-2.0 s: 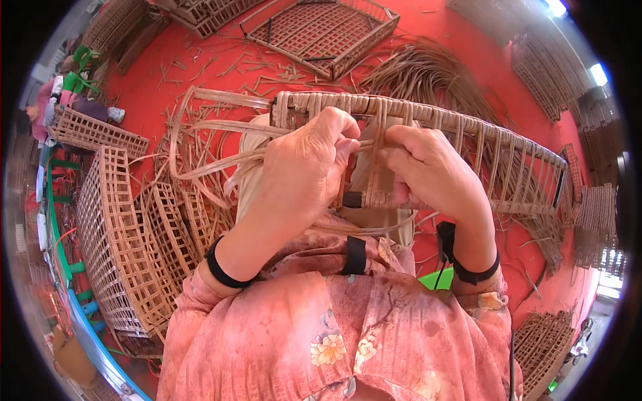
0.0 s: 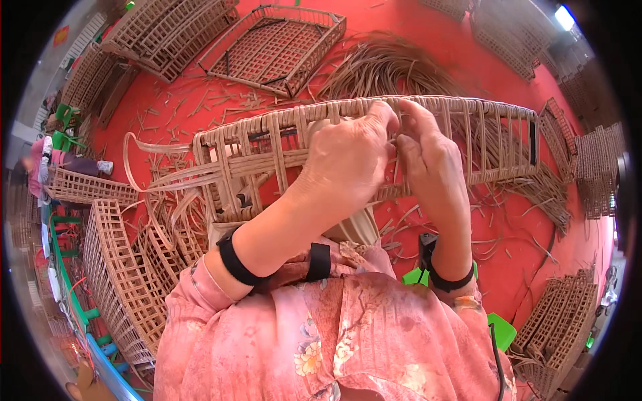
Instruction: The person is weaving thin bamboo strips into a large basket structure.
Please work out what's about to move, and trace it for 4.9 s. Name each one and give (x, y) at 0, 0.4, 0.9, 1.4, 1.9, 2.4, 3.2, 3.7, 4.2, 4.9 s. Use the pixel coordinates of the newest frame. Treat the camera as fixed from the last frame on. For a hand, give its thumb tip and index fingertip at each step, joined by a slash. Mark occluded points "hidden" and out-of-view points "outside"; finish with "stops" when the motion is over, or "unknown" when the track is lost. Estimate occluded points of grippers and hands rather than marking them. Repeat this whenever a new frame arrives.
large woven bamboo basket frame: (361, 152) (367, 150) (386, 148) (382, 144) (385, 146) (385, 142) (369, 146) (341, 108) (339, 158) (338, 158)
thin bamboo weaving strip: (286, 158) (300, 155) (316, 150) (311, 147) (381, 140) (382, 134) (373, 133) (341, 88) (339, 138) (311, 140)
left hand: (379, 143)/(381, 125) (403, 139)/(406, 124) (414, 141)/(420, 119) (419, 134)/(424, 116) (483, 132)/(485, 126) (461, 124)/(456, 109) (336, 224)/(351, 202) (217, 108)/(229, 90) (235, 142)/(263, 122) (398, 175)/(381, 173)
right hand: (410, 134)/(407, 108) (448, 147)/(447, 119) (463, 127)/(462, 111) (446, 126)/(444, 114) (521, 129)/(525, 113) (479, 121)/(475, 115) (518, 129)/(523, 121) (489, 138)/(494, 130) (509, 215)/(524, 203) (460, 190)/(466, 172)

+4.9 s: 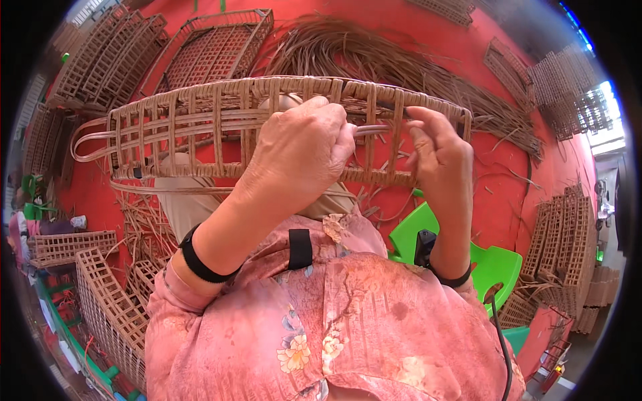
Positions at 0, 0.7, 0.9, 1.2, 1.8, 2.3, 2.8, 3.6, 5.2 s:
large woven bamboo basket frame: (286, 130) (293, 130) (293, 130) (301, 131) (274, 132) (259, 124) (297, 111) (273, 122) (279, 126)
thin bamboo weaving strip: (256, 120) (269, 120) (284, 119) (302, 121) (272, 121) (255, 118) (296, 106) (265, 116) (277, 123)
left hand: (347, 128)/(329, 131) (365, 126)/(348, 131) (393, 131)/(377, 131) (450, 154)/(446, 144) (433, 155)/(425, 149) (417, 152)/(411, 134) (168, 119)/(166, 112) (140, 137)/(139, 124) (147, 145)/(149, 140)
right hand: (415, 128)/(416, 110) (407, 143)/(400, 144) (427, 141)/(422, 144) (481, 154)/(470, 155) (452, 150)/(449, 157) (502, 154)/(498, 159) (524, 161)/(520, 164) (514, 166)/(508, 170) (516, 165)/(509, 166)

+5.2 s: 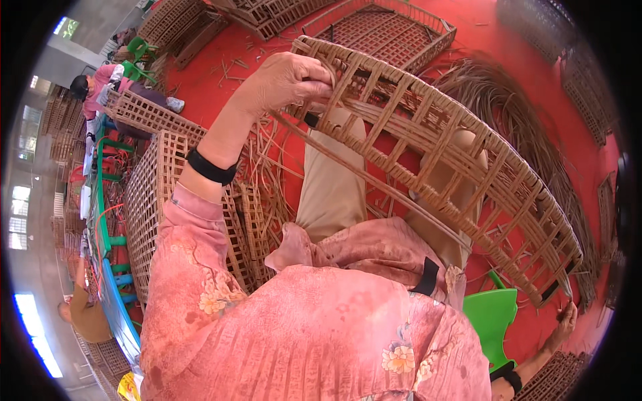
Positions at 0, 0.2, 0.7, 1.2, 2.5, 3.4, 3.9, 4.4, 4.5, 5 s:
large woven bamboo basket frame: (446, 152) (449, 151) (449, 152) (443, 150) (439, 166) (446, 167) (456, 164) (461, 166) (464, 168) (491, 189)
thin bamboo weaving strip: (446, 148) (449, 144) (449, 145) (446, 144) (444, 154) (462, 152) (511, 178) (526, 197) (526, 200) (534, 193)
left hand: (325, 86)/(327, 82) (324, 88)/(327, 80) (355, 102)/(358, 93) (362, 112)/(363, 101) (429, 161)/(426, 136) (449, 192)/(464, 180) (513, 199)/(538, 177) (518, 235)/(549, 215) stops
right hand: (572, 305)/(567, 302) (571, 305)/(567, 301) (569, 305)/(565, 303) (567, 296)/(562, 293) (567, 308)/(561, 305) (566, 310)/(561, 307) (565, 311)/(557, 311) (565, 312)/(556, 314) (567, 316)/(558, 317) (575, 314)/(574, 303)

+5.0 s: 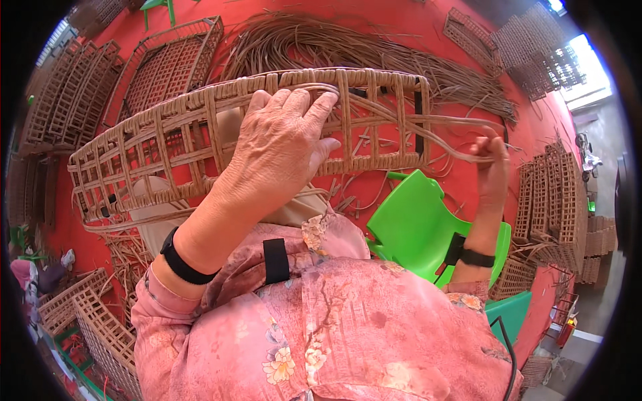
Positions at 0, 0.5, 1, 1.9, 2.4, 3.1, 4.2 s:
large woven bamboo basket frame: (251, 138) (249, 139) (226, 144) (192, 146) (215, 137) (210, 143) (256, 145)
thin bamboo weaving strip: (326, 90) (330, 94) (238, 118) (180, 131) (210, 116) (201, 121) (248, 120)
left hand: (331, 141)/(334, 94) (335, 142)/(334, 110) (336, 139)/(330, 132) (82, 159)/(79, 149) (84, 160)/(80, 138) (89, 160)/(86, 138) (106, 199)/(102, 180)
right hand: (494, 136)/(485, 129) (437, 176)/(427, 158) (486, 109)/(489, 101) (485, 142)/(490, 129) (463, 123)/(455, 108) (499, 88)/(488, 75) (474, 57)/(470, 56)

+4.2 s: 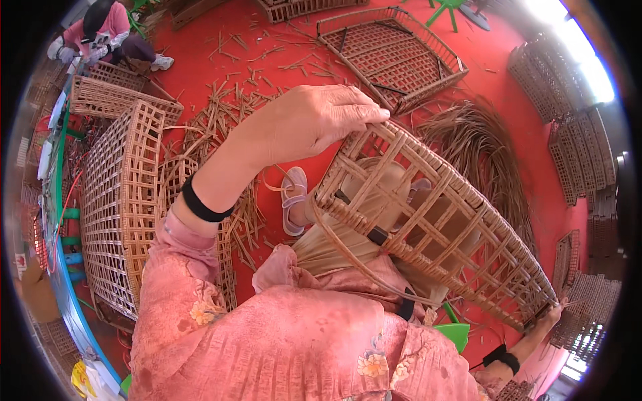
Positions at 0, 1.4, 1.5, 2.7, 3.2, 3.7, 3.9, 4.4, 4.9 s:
large woven bamboo basket frame: (436, 216) (463, 224) (464, 226) (467, 231) stops
thin bamboo weaving strip: (451, 195) (478, 192) (480, 194) (483, 195) (481, 195) (489, 201) (490, 203) (495, 211) (505, 219)
left hand: (358, 128)/(384, 116) (403, 134)/(428, 119) (412, 141)/(435, 125) (451, 170)/(467, 157) (456, 169)/(467, 159) (483, 203)/(491, 187) (481, 199)/(490, 186) (496, 212)/(502, 198) (501, 231)/(508, 211)
right hand: (561, 296)/(560, 291) (464, 176)/(470, 143) (466, 184)/(472, 150) (473, 195)/(483, 176) (477, 183)/(476, 175) (491, 223)/(501, 196) (491, 218)/(501, 196) (512, 246)/(522, 217) (513, 243)/(520, 222)

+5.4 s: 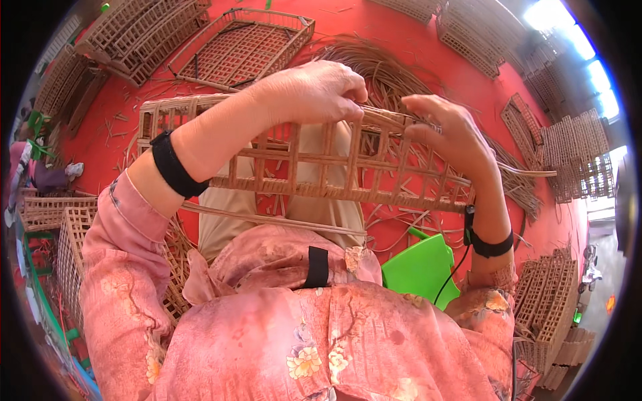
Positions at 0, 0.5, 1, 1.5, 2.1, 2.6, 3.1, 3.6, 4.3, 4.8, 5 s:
large woven bamboo basket frame: (311, 150) (313, 159) (313, 164) (315, 160) (316, 159) (319, 160) (316, 157) (296, 130) (236, 147) (229, 150) (229, 150)
thin bamboo weaving strip: (361, 115) (369, 125) (383, 133) (401, 135) (404, 136) (416, 139) (416, 139) (297, 119) (120, 129) (86, 146) outside
left hand: (355, 119)/(356, 102) (367, 132)/(378, 116) (377, 141)/(386, 124) (406, 146)/(411, 128) (421, 152)/(417, 133) (434, 149)/(429, 132) (457, 168)/(454, 155) (463, 162)/(468, 152) (98, 129)/(107, 130) unknown
right hand: (408, 127)/(406, 100) (415, 148)/(408, 119) (439, 156)/(436, 119) (445, 165)/(445, 133) (439, 155)/(440, 136) (477, 152)/(478, 134) (484, 173)/(488, 159) (505, 171)/(507, 160) (271, 176)/(256, 153) unknown

